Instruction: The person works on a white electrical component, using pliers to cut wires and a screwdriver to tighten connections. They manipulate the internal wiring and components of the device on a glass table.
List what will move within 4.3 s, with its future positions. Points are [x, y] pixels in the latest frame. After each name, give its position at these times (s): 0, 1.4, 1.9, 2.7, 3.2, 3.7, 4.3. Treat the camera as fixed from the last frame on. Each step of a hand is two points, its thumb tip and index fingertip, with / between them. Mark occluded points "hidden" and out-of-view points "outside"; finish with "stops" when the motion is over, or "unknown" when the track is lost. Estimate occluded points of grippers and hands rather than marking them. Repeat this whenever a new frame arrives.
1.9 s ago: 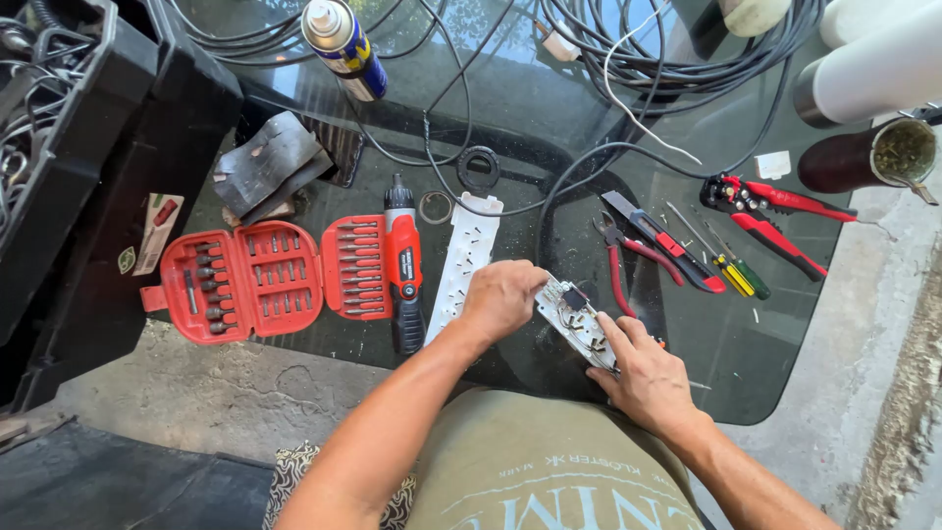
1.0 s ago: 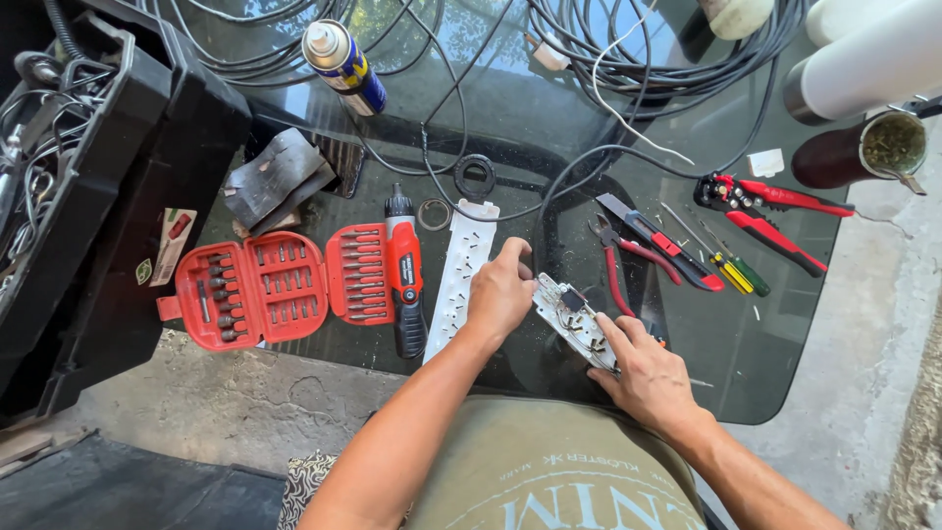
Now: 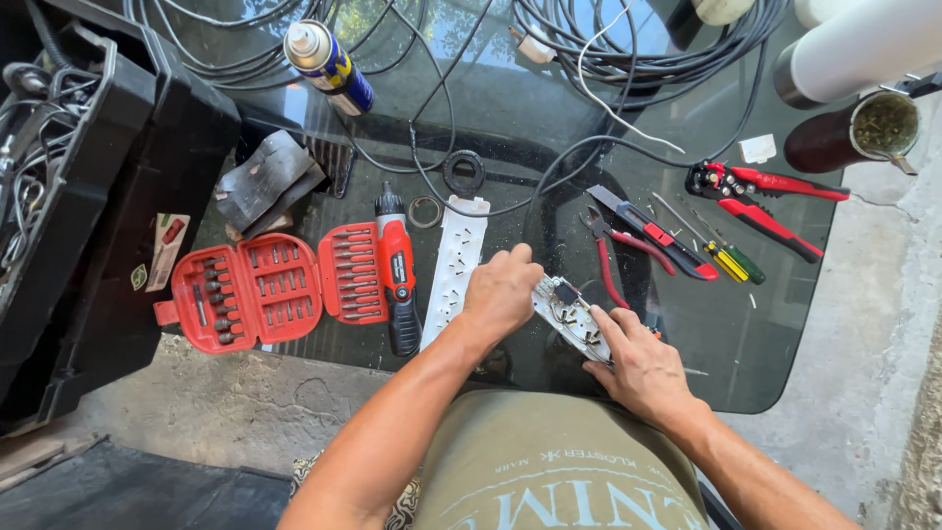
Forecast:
open white power strip body: [586, 330] [584, 329] [593, 327] [623, 337] [618, 340] [590, 337] [590, 337]
red and black wire stripper: [757, 197] [757, 197] [757, 197] [757, 197] [782, 207] [588, 306] [589, 308]
left hand: [524, 280]/[528, 291] [532, 276]/[537, 275] [543, 272]/[547, 269] [540, 271]/[545, 267] [534, 270]/[541, 270] [548, 277]/[555, 273] [561, 294]/[567, 291]
right hand: [591, 371]/[594, 309] [591, 371]/[594, 311] [605, 312]/[609, 281] [754, 242]/[781, 176] [769, 227]/[764, 188] [596, 342]/[562, 309] [591, 337]/[566, 320]

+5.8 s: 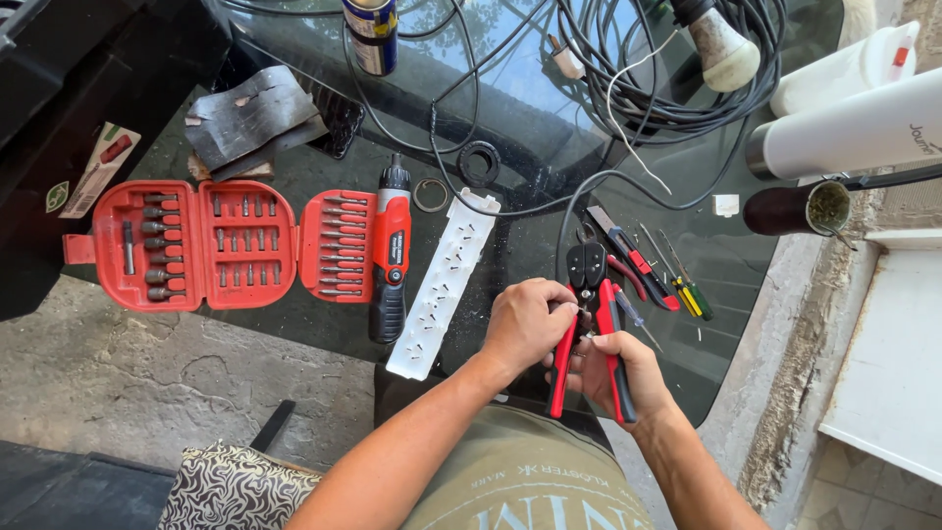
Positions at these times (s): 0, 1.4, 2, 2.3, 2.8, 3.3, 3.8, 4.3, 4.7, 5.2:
red and black wire stripper: [590, 321] [587, 323] [587, 321] [585, 321] [587, 320] [594, 317] [733, 260] [718, 245] [730, 253] [730, 253]
left hand: [571, 306]/[574, 302] [575, 306]/[578, 304] [575, 305]/[578, 302] [572, 304]/[577, 300] [573, 301]/[579, 298] [570, 299]/[577, 294] [542, 304]/[547, 300] [535, 305]/[538, 305] stops
right hand: [595, 343]/[567, 316] [577, 342]/[572, 310] [572, 340]/[573, 320] [573, 341]/[573, 318] [573, 340]/[574, 318] [585, 336]/[581, 312] [716, 298]/[754, 260] [708, 276]/[746, 230] [578, 307]/[578, 300] [549, 310]/[565, 316]

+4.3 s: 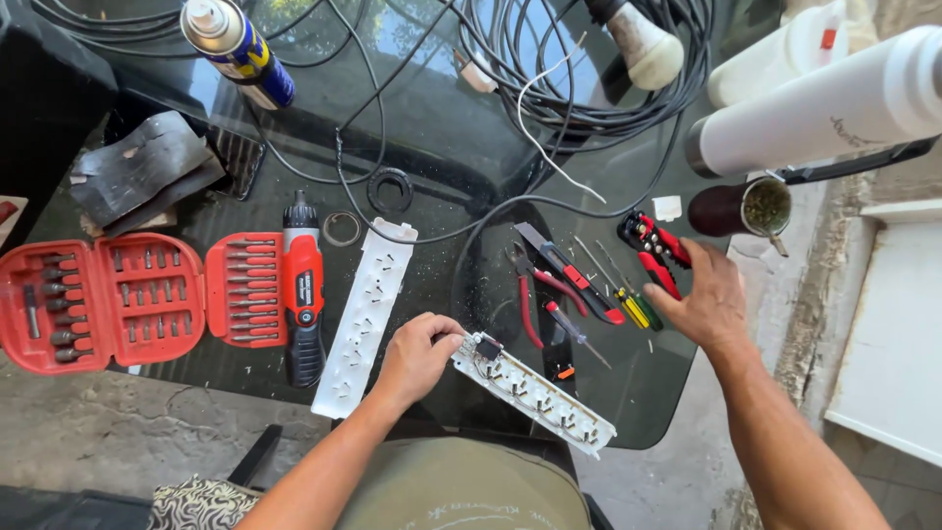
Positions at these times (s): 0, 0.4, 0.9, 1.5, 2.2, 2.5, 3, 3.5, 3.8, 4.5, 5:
open white power strip body: [533, 393] [517, 394] [525, 407] [521, 399] [522, 399] [518, 402] [524, 407] [514, 388] stops
left hand: [456, 337]/[463, 336] [460, 334]/[465, 331] [461, 340]/[468, 333] [459, 333]/[466, 328] [459, 335]/[467, 331] [459, 335]/[467, 329] [459, 335]/[468, 331] [452, 342]/[459, 343] [446, 338]/[450, 340] [438, 339]/[448, 339] [436, 340]/[448, 336]
right hand: [650, 288]/[684, 237] [496, 339]/[493, 333] [468, 344]/[485, 349] [490, 335]/[486, 331] [469, 335]/[475, 352] [486, 338]/[485, 330] [470, 338]/[485, 339] [490, 403]/[501, 346] stops

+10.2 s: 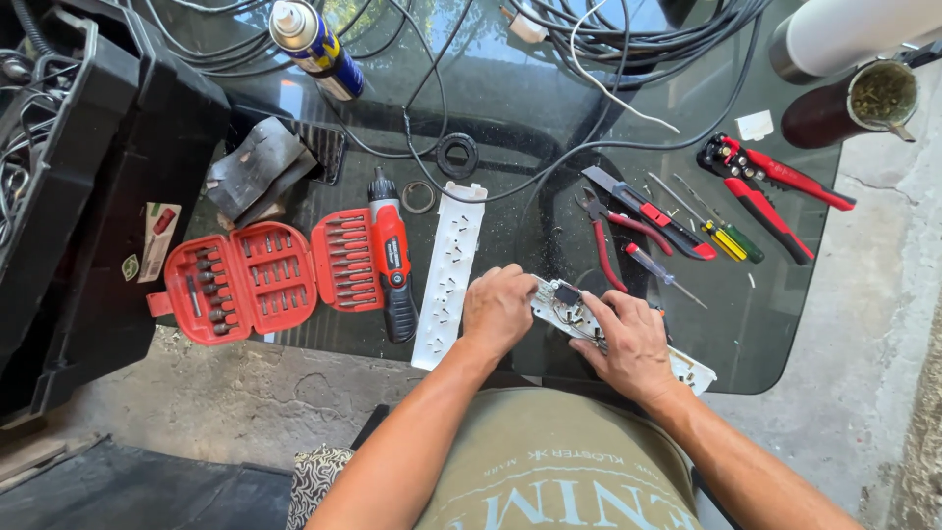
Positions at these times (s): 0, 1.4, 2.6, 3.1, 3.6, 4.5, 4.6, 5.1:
clear tester screwdriver with red cap: [662, 274] [662, 274] [591, 314] [586, 314] [600, 299] [596, 278] [593, 278] [590, 288]
left hand: [527, 295]/[531, 297] [518, 295]/[518, 272] [525, 289]/[519, 248] [523, 269]/[528, 266] stops
right hand: [576, 342]/[588, 296] [597, 326]/[613, 290] [570, 338]/[588, 291] [575, 338]/[587, 292] [596, 314]/[592, 279] [564, 277]/[578, 277] [562, 279]/[575, 278] [559, 287]/[566, 283]

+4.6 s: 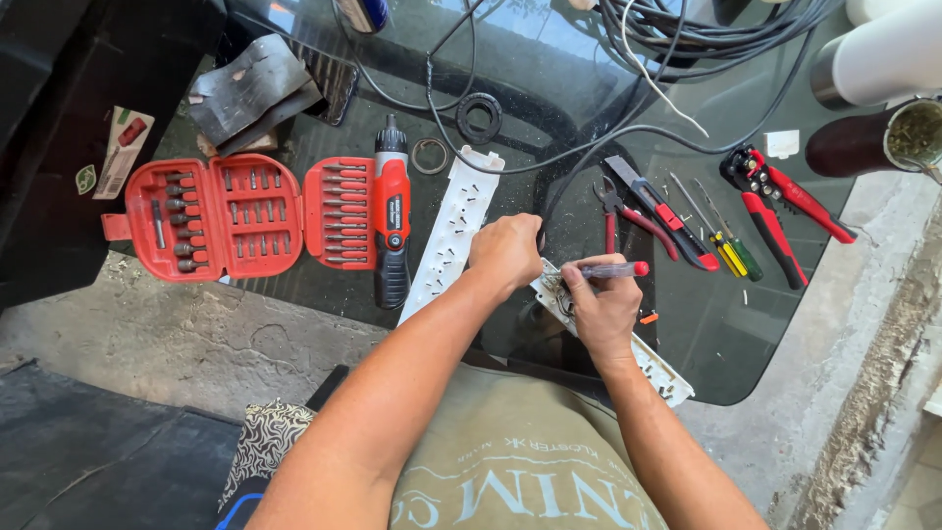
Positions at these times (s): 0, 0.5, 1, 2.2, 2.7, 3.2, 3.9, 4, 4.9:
open white power strip body: [606, 333] [603, 334] [611, 327] [614, 328] [608, 334] [601, 336] [594, 351] stops
clear tester screwdriver with red cap: [601, 271] [596, 280] [599, 281] [604, 287] [593, 292] [575, 291] [582, 296] [579, 296] [577, 290]
right hand: [567, 267]/[580, 268] [563, 275]/[570, 272] [559, 279]/[566, 273] [570, 284]/[575, 281] [564, 286]/[573, 284] [557, 291]/[557, 286] [553, 308]/[555, 264] [558, 305]/[568, 261] [577, 303]/[576, 286]

